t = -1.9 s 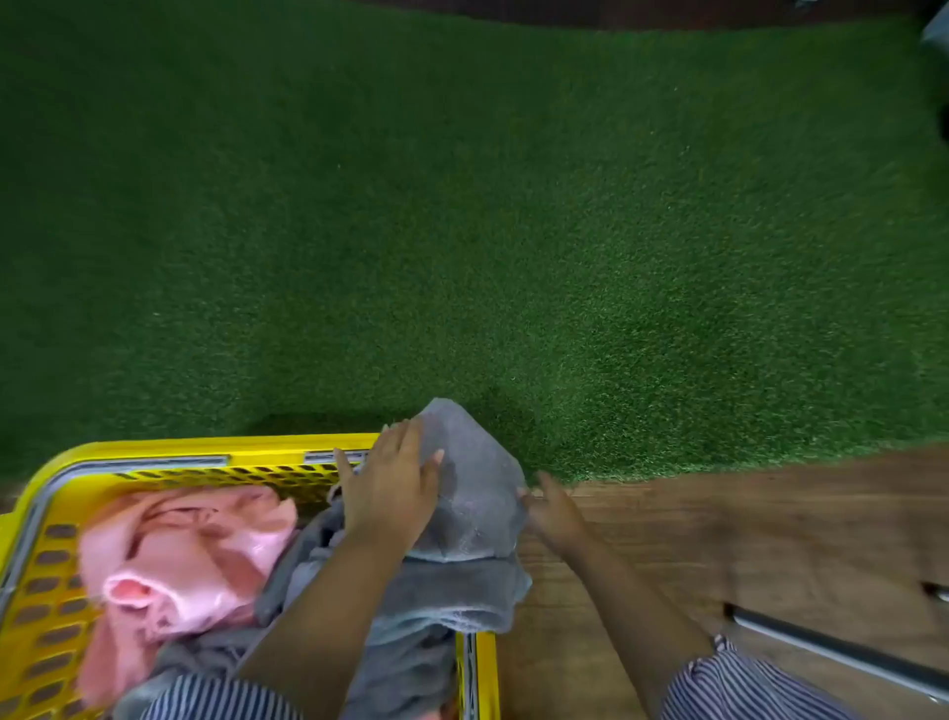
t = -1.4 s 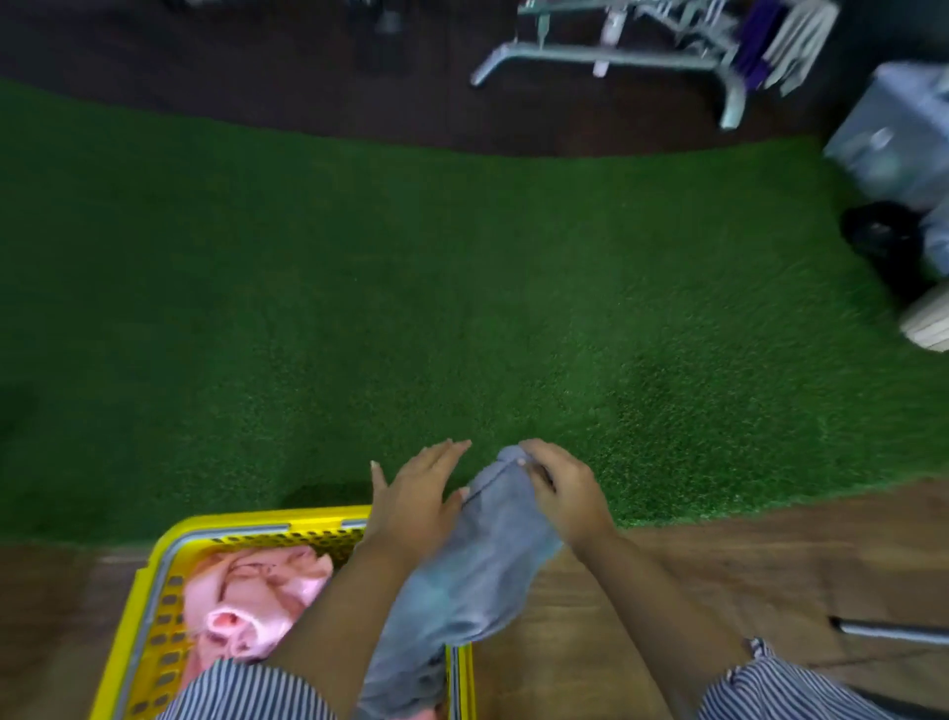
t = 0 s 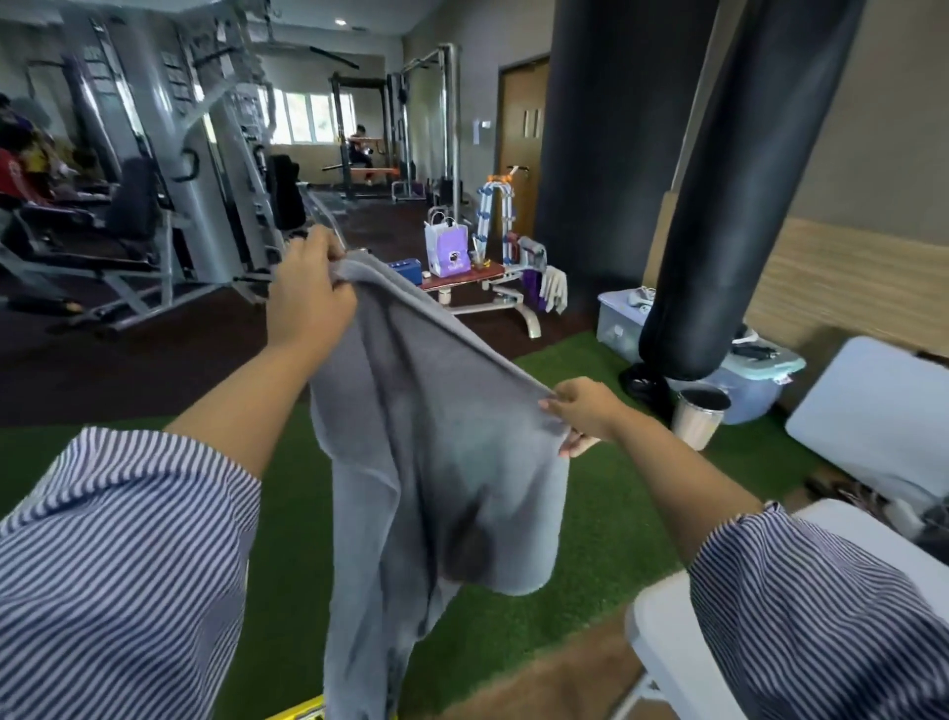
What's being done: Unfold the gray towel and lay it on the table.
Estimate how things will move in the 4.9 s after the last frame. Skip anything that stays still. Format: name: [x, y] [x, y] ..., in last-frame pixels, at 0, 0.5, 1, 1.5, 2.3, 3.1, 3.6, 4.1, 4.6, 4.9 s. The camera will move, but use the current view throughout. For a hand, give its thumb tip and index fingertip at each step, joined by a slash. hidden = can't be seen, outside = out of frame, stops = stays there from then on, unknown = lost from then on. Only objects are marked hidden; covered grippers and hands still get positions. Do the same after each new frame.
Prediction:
gray towel: [430, 453] [523, 510] [711, 484] [684, 423] [638, 307] [645, 442] [641, 397] [813, 522] [896, 634] outside
left hand: [330, 273]/[333, 262] [452, 323]/[443, 339] [621, 323]/[617, 347] [583, 329]/[577, 345] [578, 184]/[581, 196] [581, 365]/[572, 369] [615, 328]/[601, 336] [733, 554]/[705, 554] outside outside
right hand: [545, 400]/[551, 409] [713, 396]/[702, 404] [889, 340]/[870, 349] [798, 335]/[802, 341] [781, 232]/[780, 224] [787, 371]/[778, 372] [811, 318]/[804, 311] outside outside outside

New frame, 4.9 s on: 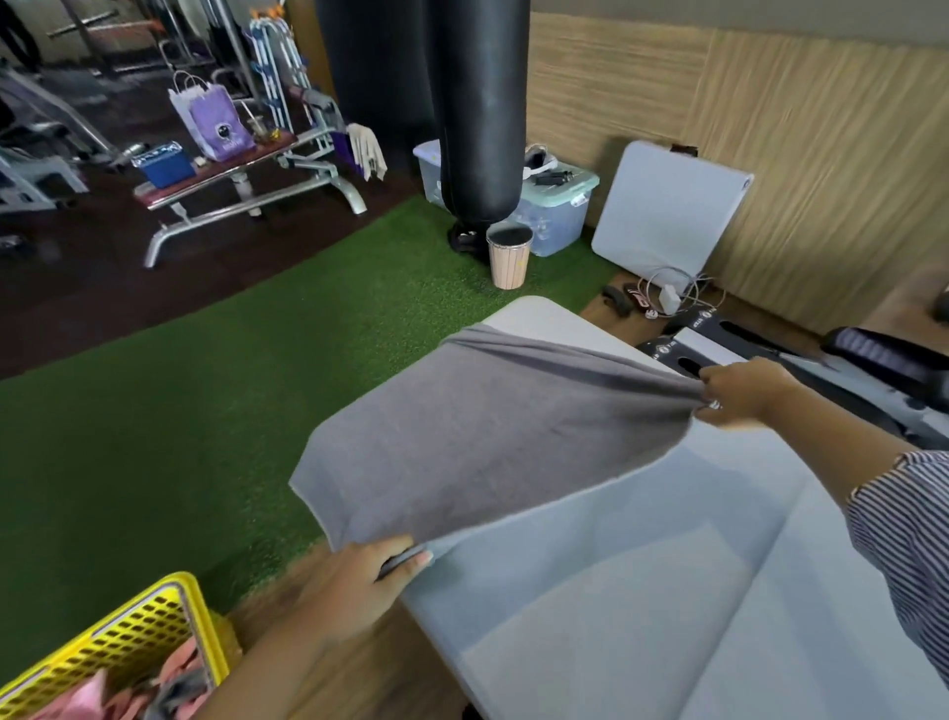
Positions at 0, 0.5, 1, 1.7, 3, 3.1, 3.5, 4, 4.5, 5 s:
gray towel: [482, 438] [500, 466] [591, 535] [643, 611] [690, 715] [686, 652] stops
left hand: [427, 554]/[396, 572] outside outside outside outside outside outside outside outside [808, 390]/[793, 399]
right hand: [690, 406]/[703, 398] [925, 503]/[933, 515] outside outside outside outside outside outside outside [778, 299]/[753, 306]

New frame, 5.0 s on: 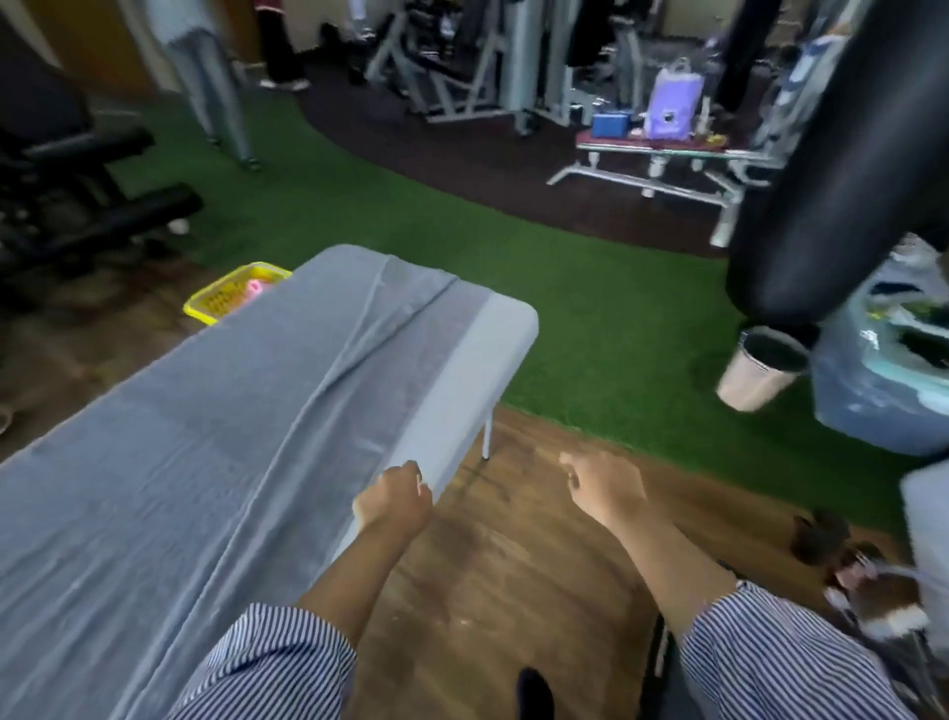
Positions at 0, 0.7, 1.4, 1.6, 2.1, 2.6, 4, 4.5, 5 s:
gray towel: [222, 468] [222, 468] [262, 452] [291, 461] [298, 461] [300, 456] [99, 582] stops
left hand: [412, 479]/[413, 480] [419, 396]/[407, 394] [426, 408]/[435, 399] [463, 413]/[467, 410] [468, 401]/[458, 408] [451, 402]/[452, 405] outside outside outside
right hand: [577, 469]/[558, 449] [502, 319]/[492, 318] [497, 307]/[492, 311] [526, 311]/[530, 309] [534, 315]/[536, 317] [513, 314]/[520, 316] outside outside outside

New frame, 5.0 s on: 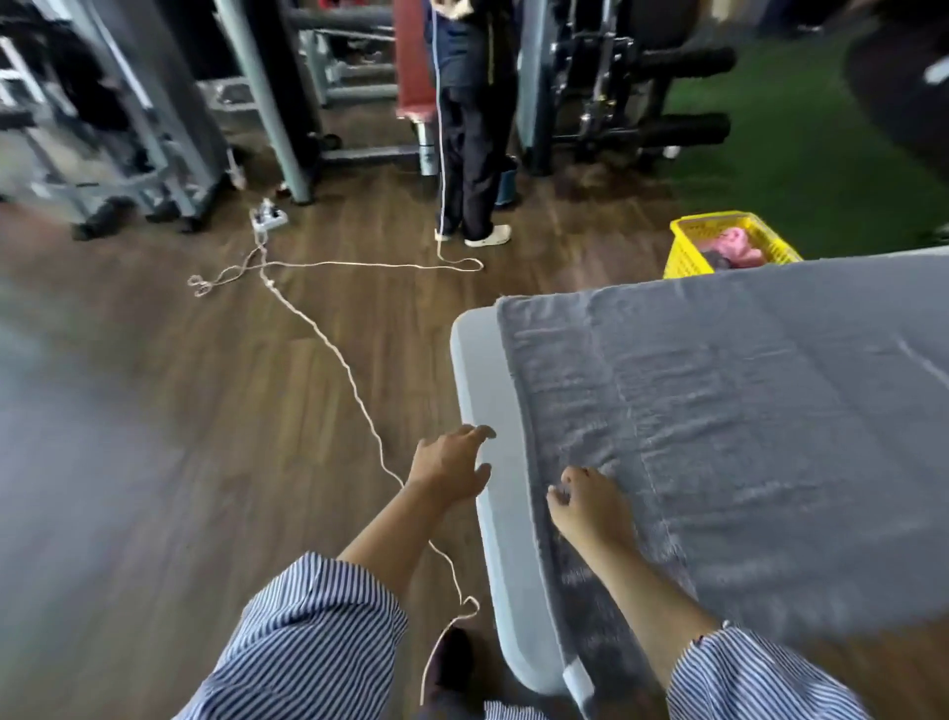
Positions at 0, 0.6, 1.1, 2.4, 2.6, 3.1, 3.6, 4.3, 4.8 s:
gray towel: [771, 438] [771, 438] [771, 438] [732, 387] [726, 378] [719, 379] [721, 386] [836, 545] [836, 545]
left hand: [487, 459]/[493, 425] [501, 389]/[518, 370] [501, 371]/[533, 374] [477, 313]/[496, 323] [468, 303]/[486, 318] [465, 292]/[485, 302] [478, 304]/[484, 312] [481, 287]/[492, 292] [543, 229]/[565, 227]
right hand: [557, 483]/[565, 487] [535, 485]/[545, 484] [546, 535]/[559, 535] [562, 687]/[584, 672] [561, 685]/[584, 656] [557, 648]/[568, 636] [563, 648]/[568, 638] [533, 368]/[543, 377] [541, 273]/[550, 292]

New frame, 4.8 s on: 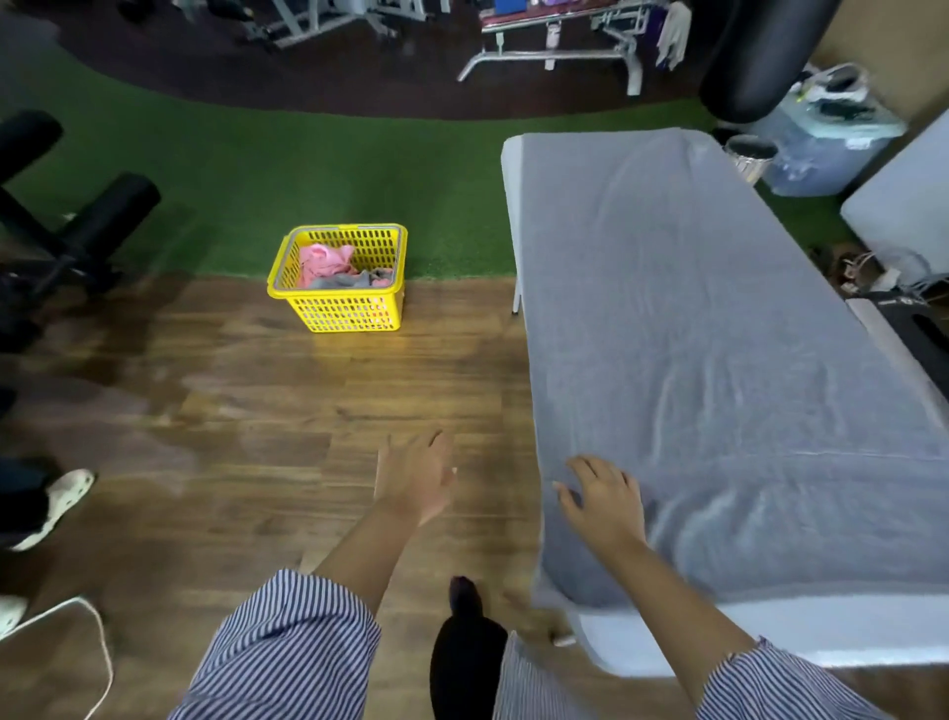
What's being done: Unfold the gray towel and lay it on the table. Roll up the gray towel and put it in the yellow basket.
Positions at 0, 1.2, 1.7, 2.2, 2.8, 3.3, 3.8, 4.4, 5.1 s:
gray towel: [690, 341] [690, 341] [670, 312] [662, 294] [644, 329] stops
left hand: [455, 461]/[453, 426] [501, 131]/[501, 130] [531, 139]/[530, 131] [515, 128]/[511, 128] [633, 277]/[648, 271] [669, 363]/[690, 353] [706, 407]/[719, 395] [680, 451]/[681, 435] [705, 502]/[688, 499]
right hand: [562, 488]/[569, 482] [517, 175]/[527, 178] [530, 176]/[532, 175] [519, 165]/[524, 168] [630, 326]/[654, 331] [669, 409]/[696, 408] [742, 474]/[759, 472] [796, 527]/[806, 508] [894, 534]/[907, 525]

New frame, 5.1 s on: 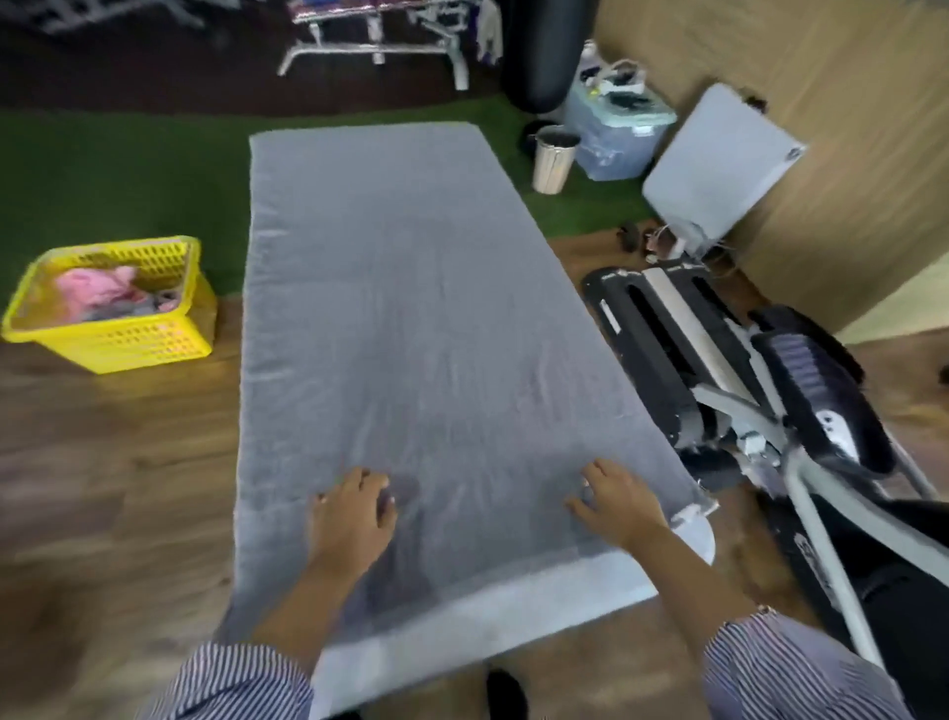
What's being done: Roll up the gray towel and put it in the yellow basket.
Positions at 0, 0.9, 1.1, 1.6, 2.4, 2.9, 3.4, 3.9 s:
left hand: [388, 514]/[381, 511] [368, 613]/[349, 602] [367, 627]/[351, 625] [298, 642]/[293, 641] [269, 639]/[257, 638] [264, 663]/[260, 640] [223, 681]/[243, 651] [272, 659]/[267, 636]
right hand: [575, 501]/[594, 487] [680, 564]/[677, 531] [669, 536]/[662, 512] [705, 539]/[682, 522] [680, 504]/[685, 497] [702, 519]/[680, 499] [704, 511]/[695, 513] [701, 527]/[683, 510]

